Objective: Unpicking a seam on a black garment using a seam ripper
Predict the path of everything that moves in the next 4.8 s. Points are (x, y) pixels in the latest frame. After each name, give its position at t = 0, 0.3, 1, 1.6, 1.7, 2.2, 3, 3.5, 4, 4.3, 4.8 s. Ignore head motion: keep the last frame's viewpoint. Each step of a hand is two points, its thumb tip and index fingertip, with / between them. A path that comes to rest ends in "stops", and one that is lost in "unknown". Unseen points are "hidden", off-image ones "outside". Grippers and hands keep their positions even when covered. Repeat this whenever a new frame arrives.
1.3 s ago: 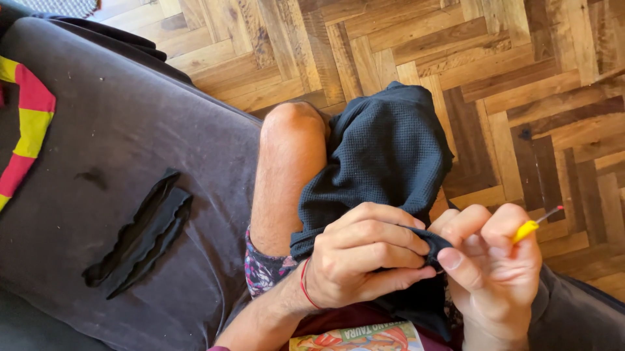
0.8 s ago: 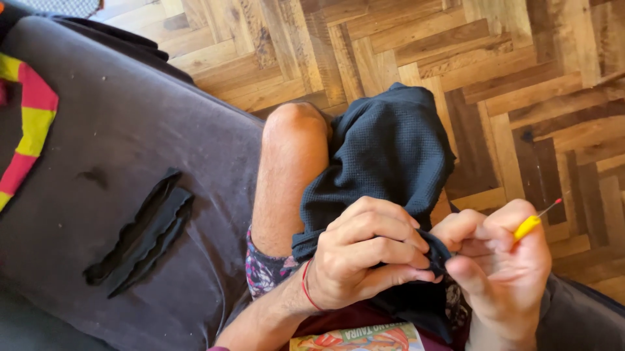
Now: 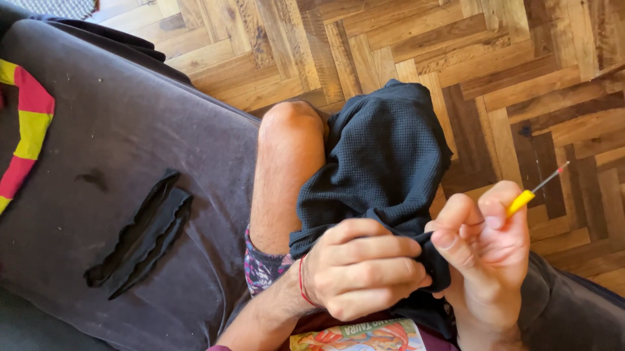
yellow-handled seam ripper: (526, 196) (524, 203) (443, 303) (440, 302) (440, 302) (434, 298) (439, 305) (431, 294) (508, 276) (498, 232) (543, 250)
left hand: (416, 281)/(419, 283) (425, 291)/(411, 288) (406, 288)/(406, 270) (401, 286)/(404, 274) (401, 291)/(402, 276) (411, 295)/(408, 280) (400, 286)/(398, 274) (402, 300)/(409, 292) (408, 289)/(410, 275) (420, 294)/(421, 282) (421, 285)/(416, 269)
right hand: (438, 235)/(491, 227) (434, 243)/(490, 232) (447, 305)/(434, 315) (451, 311)/(436, 324) (449, 311)/(441, 325) (444, 306)/(414, 313) (444, 309)/(437, 326) (438, 304)/(417, 311) (477, 316)/(488, 294) (438, 269)/(474, 262) (440, 264)/(501, 264)

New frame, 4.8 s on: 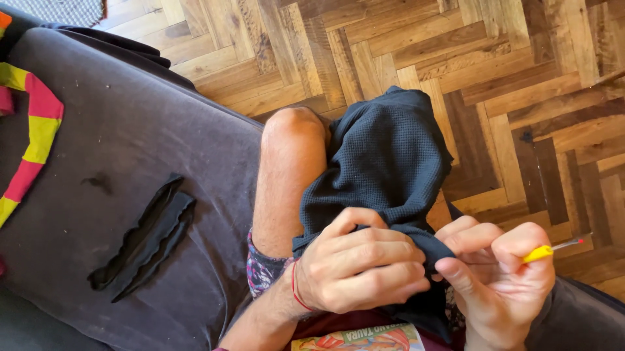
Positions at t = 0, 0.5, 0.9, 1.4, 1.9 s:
black waffle-knit garment: (383, 177) (384, 176) (382, 181) (397, 194) (391, 190)
yellow-handled seam ripper: (544, 252) (518, 240) (503, 249) (404, 277) (397, 239)
left hand: (424, 285)/(419, 269) (403, 272)/(403, 260) (387, 275)/(409, 251) (350, 249)/(338, 245) (320, 256)/(332, 253)
right hand: (442, 265)/(503, 266) (432, 262)/(483, 261) (401, 274)/(459, 253) (371, 277)/(399, 279) (373, 244)/(396, 252)

